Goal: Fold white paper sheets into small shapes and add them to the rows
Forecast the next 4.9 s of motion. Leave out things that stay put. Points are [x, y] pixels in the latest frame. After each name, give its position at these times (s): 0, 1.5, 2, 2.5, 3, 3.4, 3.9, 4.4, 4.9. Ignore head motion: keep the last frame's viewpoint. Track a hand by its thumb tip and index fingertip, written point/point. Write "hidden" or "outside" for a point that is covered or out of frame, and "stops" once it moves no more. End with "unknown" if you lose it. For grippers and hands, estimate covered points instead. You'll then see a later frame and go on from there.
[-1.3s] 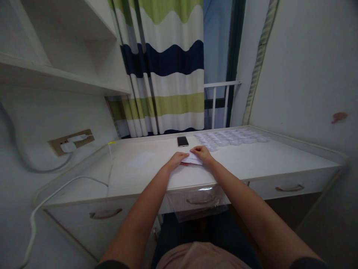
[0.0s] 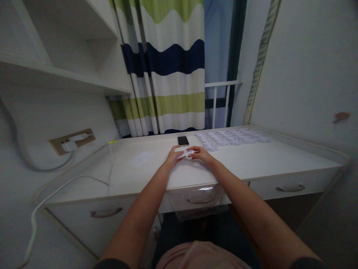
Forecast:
right hand: [189, 157]/[187, 150] [192, 146]/[192, 146] [190, 151]/[190, 148] [192, 149]/[192, 147] [194, 149]/[194, 146] [194, 150]/[194, 147] stops

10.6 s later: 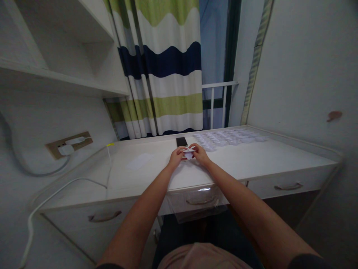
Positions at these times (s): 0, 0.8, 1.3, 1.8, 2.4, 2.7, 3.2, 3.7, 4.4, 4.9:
left hand: [186, 153]/[187, 150] [188, 153]/[186, 153] [189, 154]/[188, 156] [188, 152]/[187, 157] [187, 153]/[186, 154] [186, 154]/[186, 152] [187, 156]/[186, 153] [187, 156]/[187, 152] [184, 155]/[186, 152] [185, 153]/[183, 151]

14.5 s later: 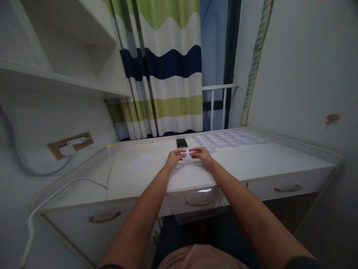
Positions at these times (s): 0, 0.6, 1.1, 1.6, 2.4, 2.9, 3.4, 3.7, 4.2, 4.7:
left hand: [187, 155]/[186, 152] [186, 155]/[186, 152] [186, 155]/[186, 153] [186, 154]/[185, 153] [191, 160]/[185, 160] [190, 157]/[186, 155] [186, 152]/[183, 156] [189, 155]/[185, 153] [191, 158]/[187, 157] [191, 159]/[186, 156]

